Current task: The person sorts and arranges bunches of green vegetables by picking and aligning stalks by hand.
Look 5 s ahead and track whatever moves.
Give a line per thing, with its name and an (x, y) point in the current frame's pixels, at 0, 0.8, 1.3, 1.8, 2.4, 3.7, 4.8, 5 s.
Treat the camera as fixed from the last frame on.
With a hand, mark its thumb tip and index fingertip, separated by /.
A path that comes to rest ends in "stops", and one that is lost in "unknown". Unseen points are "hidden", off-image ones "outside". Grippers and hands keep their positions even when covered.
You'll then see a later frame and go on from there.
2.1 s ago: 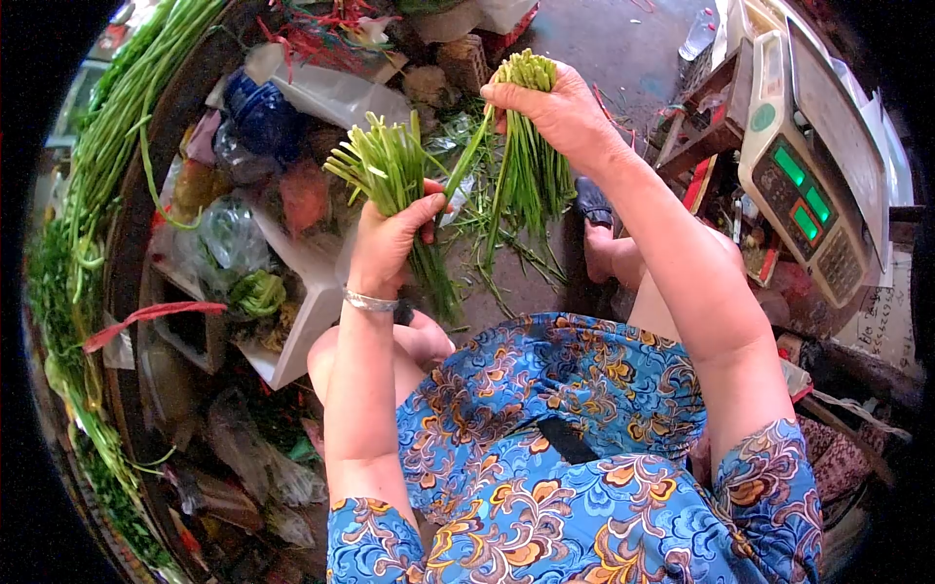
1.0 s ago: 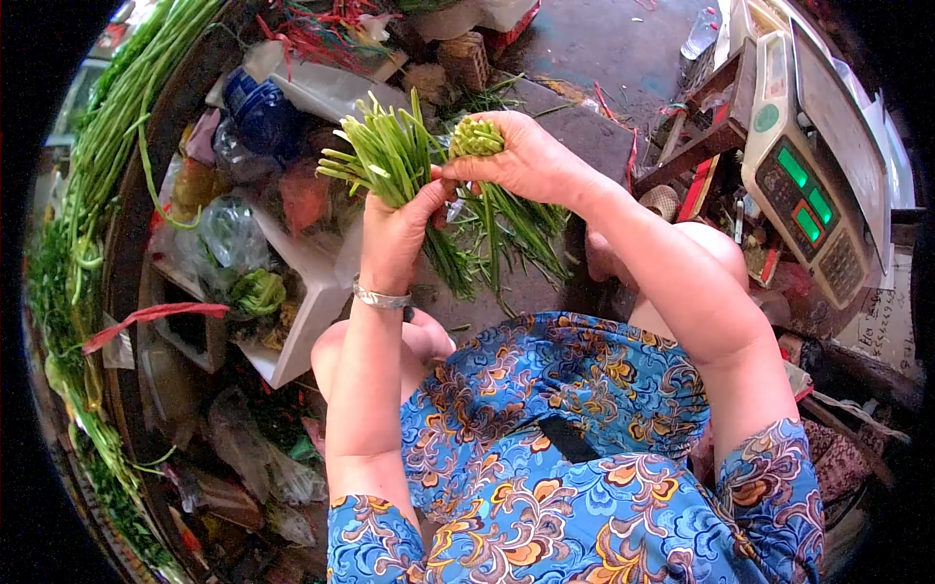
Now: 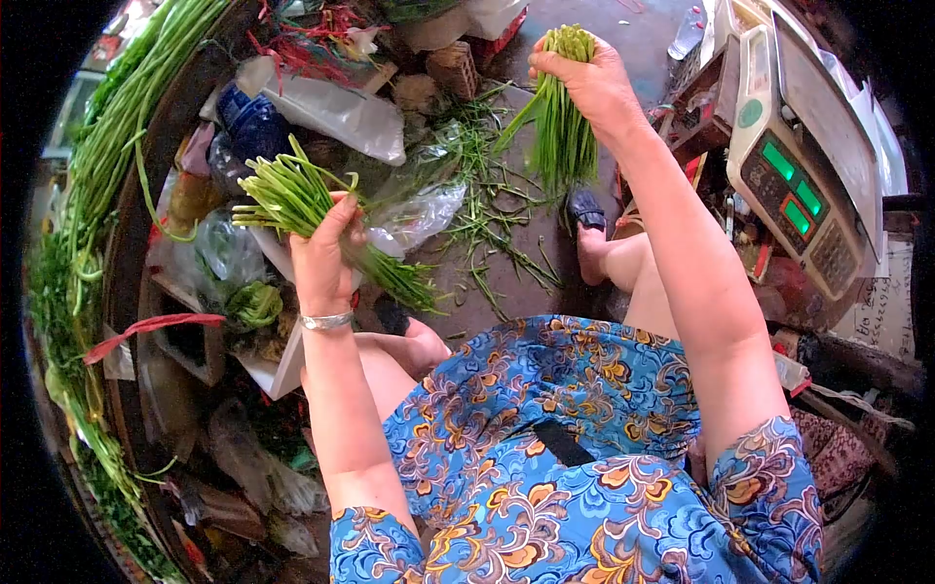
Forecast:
loose bunch of green stalks: (321, 219) (402, 201) (389, 201) (373, 202) (314, 228) (374, 194) (393, 198) (387, 196)
aligned bunch of green stalks: (564, 109) (502, 172) (499, 175) (520, 139) (561, 114) (517, 141) (493, 171) (497, 162)
left hand: (350, 198)/(345, 195) (438, 216)/(444, 185) (429, 201)/(430, 188) (413, 201)/(410, 191) (339, 200)/(331, 197) (421, 188)/(414, 181) (434, 195)/(434, 190) (429, 193)/(431, 189)
right hand: (532, 58)/(536, 51) (440, 137)/(440, 130) (441, 147)/(446, 144) (471, 98)/(478, 102) (550, 42)/(553, 47) (475, 88)/(483, 91) (441, 142)/(443, 141) (450, 122)/(451, 121)

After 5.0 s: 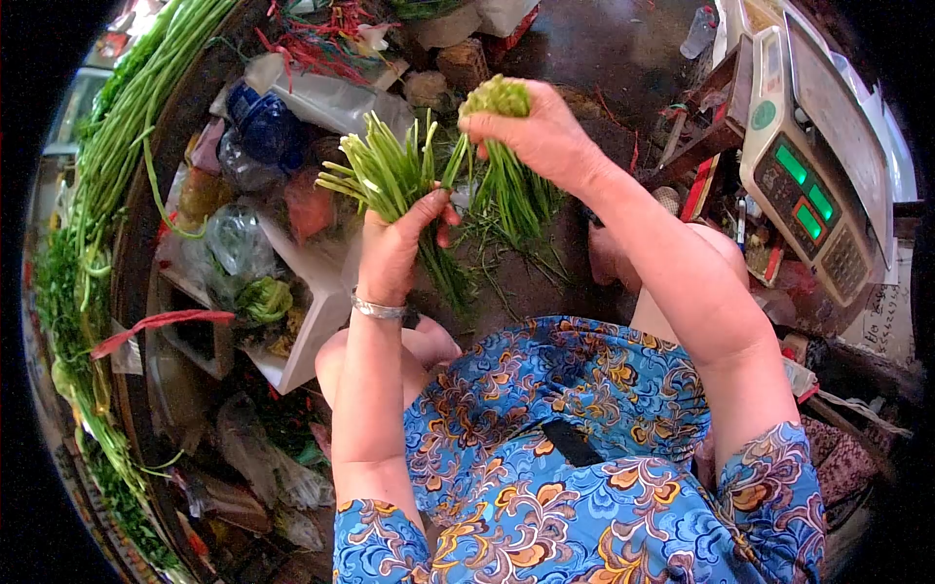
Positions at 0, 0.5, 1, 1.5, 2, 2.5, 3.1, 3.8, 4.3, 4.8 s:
loose bunch of green stalks: (400, 196) (339, 216) (367, 204) (414, 199) (379, 204) (322, 226) (386, 202) (404, 203) (389, 204) (348, 217)
aligned bunch of green stalks: (511, 164) (587, 102) (537, 135) (499, 175) (536, 135) (589, 103) (518, 158) (506, 173) (522, 156) (570, 120)
left hand: (442, 193)/(445, 189) (370, 200)/(365, 197) (408, 186)/(409, 183) (458, 202)/(459, 197) (421, 198)/(420, 193) (348, 203)/(342, 200) (431, 196)/(433, 189) (445, 197)/(451, 194) (434, 198)/(431, 193) (388, 200)/(381, 197)
right hand: (464, 122)/(465, 121) (595, 28)/(594, 30) (509, 75)/(508, 72) (443, 154)/(438, 144) (500, 82)/(502, 77) (592, 31)/(598, 34) (467, 124)/(469, 111) (453, 141)/(455, 143) (473, 116)/(483, 117) (536, 59)/(545, 67)

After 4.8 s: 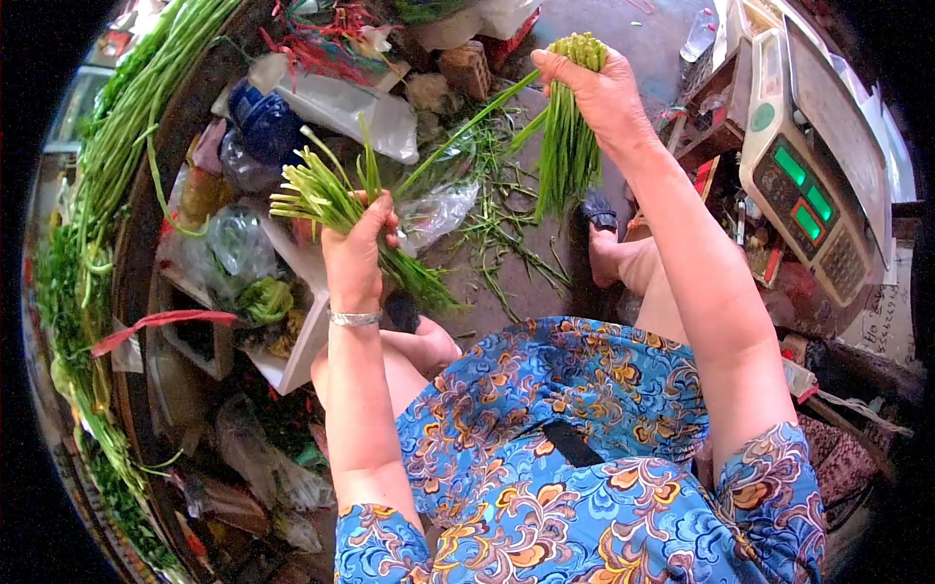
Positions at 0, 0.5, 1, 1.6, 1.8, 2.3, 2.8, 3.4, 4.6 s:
loose bunch of green stalks: (348, 216) (370, 214) (409, 205) (348, 219) (331, 222) (382, 203) (403, 204) (426, 204) (394, 201)
aligned bunch of green stalks: (570, 120) (566, 130) (509, 181) (578, 111) (589, 103) (516, 163) (514, 157) (512, 197) (519, 169)
left hand: (388, 200)/(380, 196) (409, 198)/(415, 202) (453, 205)/(451, 202) (386, 203)/(379, 203) (360, 201)/(351, 201) (425, 192)/(419, 190) (447, 205)/(448, 198) (468, 219)/(472, 194) (434, 198)/(425, 189)
right hand: (536, 58)/(545, 66) (523, 86)/(525, 79) (459, 147)/(456, 140) (570, 44)/(574, 40) (586, 37)/(586, 32) (466, 130)/(468, 121) (472, 117)/(469, 110) (455, 171)/(451, 161) (468, 122)/(472, 120)

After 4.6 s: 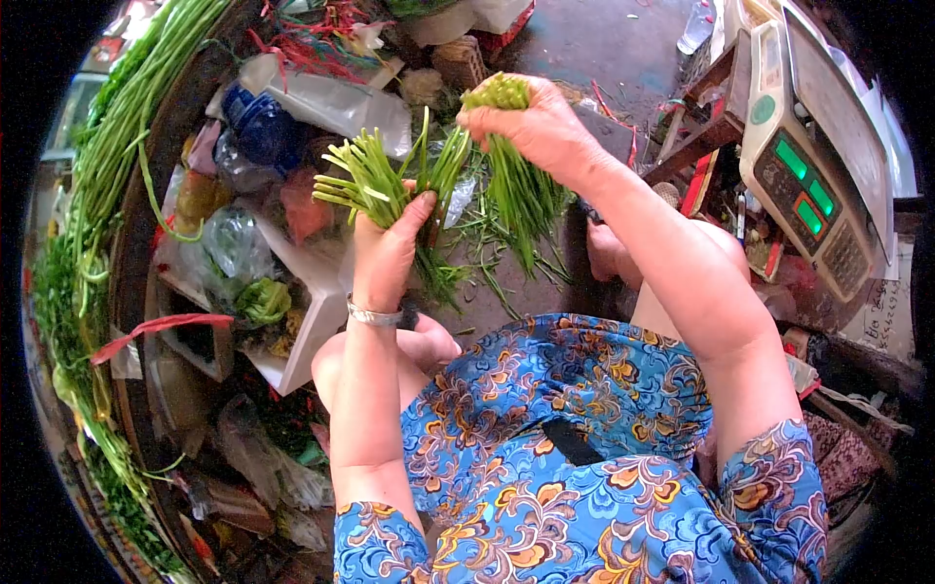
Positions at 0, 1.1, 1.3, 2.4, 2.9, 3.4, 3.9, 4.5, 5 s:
loose bunch of green stalks: (389, 201) (338, 216) (364, 209) (365, 210) (386, 202) (400, 196) (413, 200) (423, 203) (403, 202)
aligned bunch of green stalks: (514, 166) (604, 85) (572, 120) (560, 119) (535, 141) (506, 166) (508, 180) (508, 189) (510, 179)
left hand: (429, 197)/(420, 188) (369, 202)/(362, 200) (405, 199)/(402, 196) (405, 202)/(409, 198) (426, 196)/(423, 182) (441, 195)/(443, 191) (458, 202)/(461, 192) (470, 217)/(471, 205) (443, 195)/(445, 189)
right hand: (461, 120)/(466, 117) (642, 14)/(624, 12) (551, 55)/(554, 51) (550, 45)/(553, 48) (491, 102)/(493, 96) (460, 137)/(461, 130) (456, 155)/(454, 142) (457, 169)/(447, 158) (463, 145)/(457, 138)

